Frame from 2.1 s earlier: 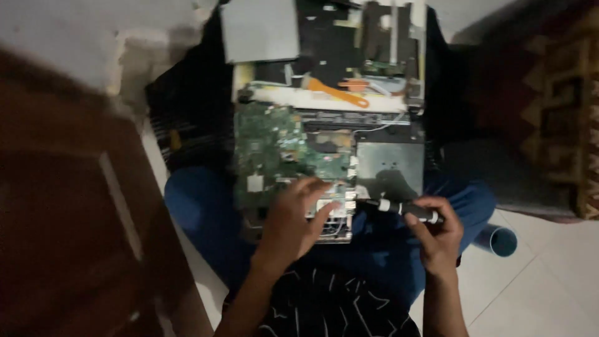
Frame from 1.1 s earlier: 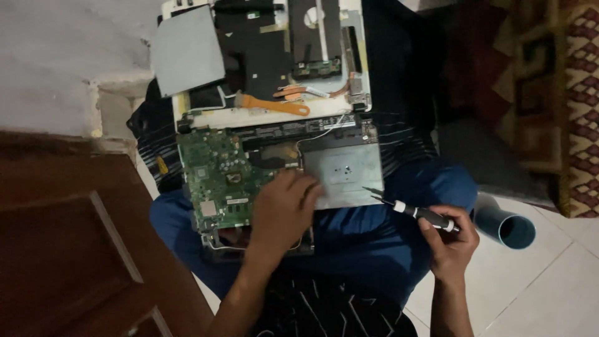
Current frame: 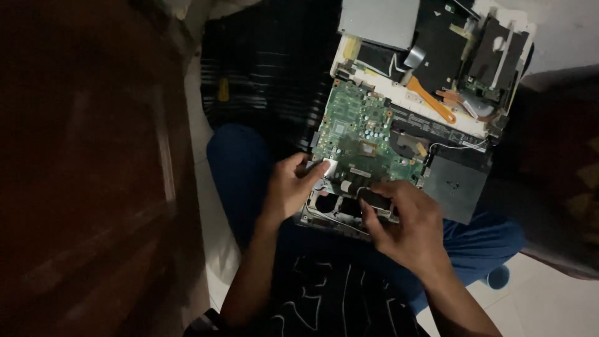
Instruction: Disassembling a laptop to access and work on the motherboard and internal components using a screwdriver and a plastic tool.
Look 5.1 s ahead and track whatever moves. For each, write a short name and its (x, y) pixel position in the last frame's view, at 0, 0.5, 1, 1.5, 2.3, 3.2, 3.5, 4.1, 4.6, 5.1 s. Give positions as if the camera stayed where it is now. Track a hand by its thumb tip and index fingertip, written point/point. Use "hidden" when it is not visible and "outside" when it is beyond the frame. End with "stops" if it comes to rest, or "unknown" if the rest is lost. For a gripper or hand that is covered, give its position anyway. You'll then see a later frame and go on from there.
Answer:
black and white screwdriver: (367, 195) (347, 191) (340, 193) (342, 191) (345, 187) (347, 190) (349, 191) (358, 189) (366, 189) (455, 223)
left hand: (329, 166)/(321, 172) (329, 164)/(329, 163) (329, 167)/(327, 169) (330, 167)/(318, 179) (329, 166)/(325, 170) (330, 168)/(319, 178) (330, 166)/(319, 178) (329, 165)/(311, 179) (327, 164)/(324, 168) (363, 172)/(351, 160)
right hand: (363, 202)/(372, 185) (340, 199)/(352, 201) (362, 218)/(336, 197) (370, 226)/(337, 197) (348, 197)/(338, 180) (360, 203)/(333, 179) (364, 205)/(339, 184) (349, 203)/(362, 178) (367, 198)/(373, 177) (456, 227)/(468, 221)

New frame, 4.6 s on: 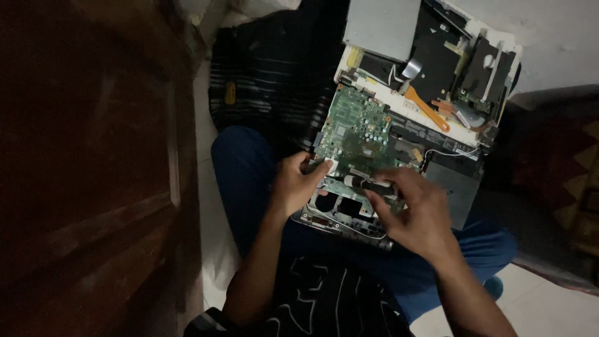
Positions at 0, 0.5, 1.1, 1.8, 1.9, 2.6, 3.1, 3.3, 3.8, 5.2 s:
black and white screwdriver: (367, 185) (450, 227) (485, 246) (473, 246) (472, 246) (475, 251) (478, 252) stops
small square metal chip cover: (330, 166) (330, 166) (330, 166) (330, 166) (330, 166) (331, 169) (333, 166) (348, 181) (385, 192) (435, 177)
left hand: (329, 164)/(326, 169) (364, 169)/(353, 158) (467, 214)/(455, 214) (380, 183)/(374, 181) (358, 180)/(351, 178) (345, 174)/(339, 166) (338, 167)/(341, 172) (353, 180)/(353, 180) (389, 196)/(385, 188) (414, 185)/(418, 177)
right hand: (367, 194)/(373, 174) (451, 230)/(462, 225) (486, 251)/(494, 248) (481, 250)/(486, 249) (480, 251)/(485, 249) (481, 258)/(490, 256) (485, 259)/(493, 257) (486, 257)/(494, 256) (487, 253)/(493, 251) (491, 254)/(493, 254)

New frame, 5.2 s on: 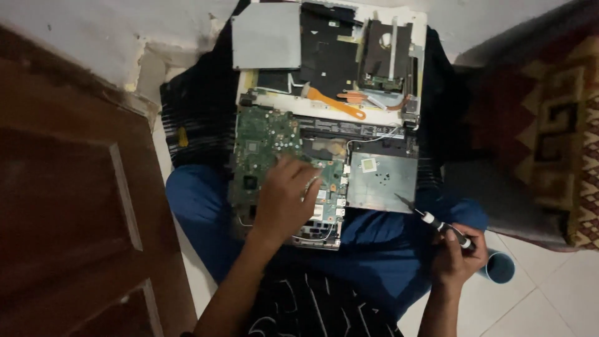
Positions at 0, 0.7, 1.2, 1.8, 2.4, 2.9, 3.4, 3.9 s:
black and white screwdriver: (442, 227) (333, 239) (340, 224) (326, 213) (304, 203) (300, 206) (312, 201) (307, 200)
left hand: (318, 179)/(321, 171) (259, 196)/(254, 185) (292, 198)/(299, 189) (306, 186)/(307, 190) (311, 187)/(317, 169) stops
right hand: (450, 229)/(454, 229) (335, 251)/(338, 243) (339, 226)/(351, 224) (325, 216)/(335, 213) (300, 206)/(309, 207) (330, 236)/(289, 209) (309, 214)/(311, 190) (307, 206)/(308, 186)

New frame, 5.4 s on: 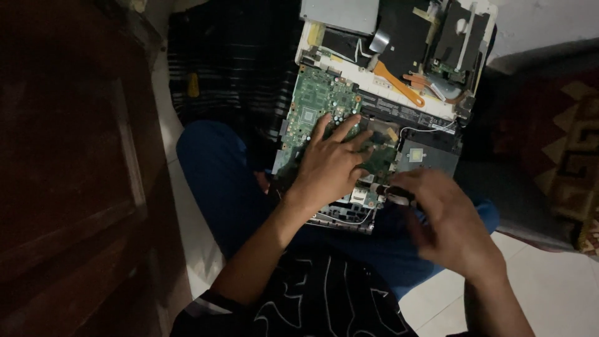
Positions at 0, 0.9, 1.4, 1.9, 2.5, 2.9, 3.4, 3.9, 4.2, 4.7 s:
black and white screwdriver: (391, 193) (394, 192) (392, 193) (410, 198) (448, 226) (461, 230) (469, 231) (473, 231) (430, 179) (385, 132)
left hand: (365, 174)/(373, 159) (365, 174)/(374, 154) (367, 174)/(374, 155) (368, 173)/(372, 154) (424, 211)/(429, 196) (442, 205)/(433, 203) (441, 179)/(437, 171) (375, 189)/(376, 174) (387, 188)/(371, 171) (377, 187)/(365, 181)
right hand: (406, 212)/(389, 183) (392, 217)/(394, 176) (414, 212)/(389, 184) (414, 215)/(420, 200) (457, 232)/(461, 226) (469, 235)/(470, 229) (476, 235)/(480, 230) (486, 234)/(481, 240) (428, 187)/(447, 182) (383, 143)/(395, 129)

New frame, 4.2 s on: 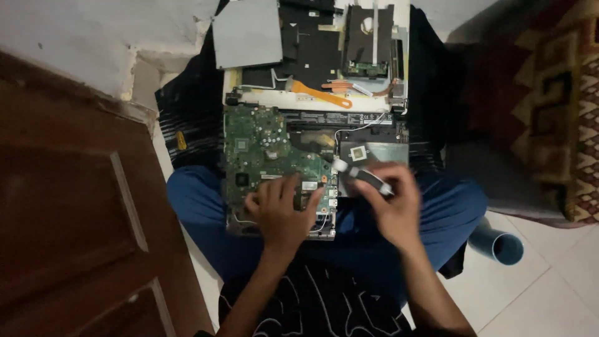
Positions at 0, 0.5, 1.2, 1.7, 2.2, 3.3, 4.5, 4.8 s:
black and white screwdriver: (358, 173) (299, 141) (289, 138) (293, 138) (483, 190) (458, 161) (456, 187) (455, 184)
small wireless card with white label: (310, 185) (310, 185) (307, 185) (307, 190) (344, 181) (357, 180) stops
left hand: (321, 190)/(298, 178) (315, 191)/(296, 188) (311, 195)/(299, 193) (312, 204)/(298, 199) (349, 193)/(339, 181) (197, 189)/(164, 196) (200, 153)/(189, 155) (203, 158)/(194, 161)
right hand: (358, 181)/(375, 173) (299, 151)/(307, 136) (290, 154)/(296, 136) (293, 154)/(302, 137) (473, 203)/(487, 195) (452, 172)/(465, 169) (450, 200)/(462, 188) (448, 198)/(460, 188)

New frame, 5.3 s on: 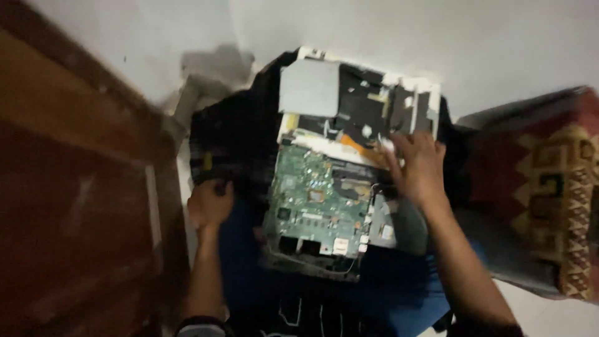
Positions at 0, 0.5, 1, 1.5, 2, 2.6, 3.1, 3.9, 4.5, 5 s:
black and white screwdriver: (384, 143) (363, 126) stops
orange plastic brush: (360, 150) (360, 150) (357, 150) (357, 208) (377, 273) (369, 274) (379, 230) (294, 164) (316, 169) (323, 193)
left hand: (231, 184)/(224, 187) (230, 181)/(223, 183) (227, 178)/(222, 182) (227, 183)/(222, 186) (267, 220)/(258, 202) (270, 228)/(260, 206) (279, 211)/(257, 188) (290, 207)/(266, 178) stops
right hand: (385, 153)/(390, 140) (364, 136)/(371, 129) (352, 151)/(360, 148) (359, 214)/(351, 200) (379, 279)/(373, 274) (374, 287)/(369, 280) (382, 242)/(384, 234) (296, 176)/(284, 161) (317, 180)/(307, 170) (321, 200)/(314, 196)

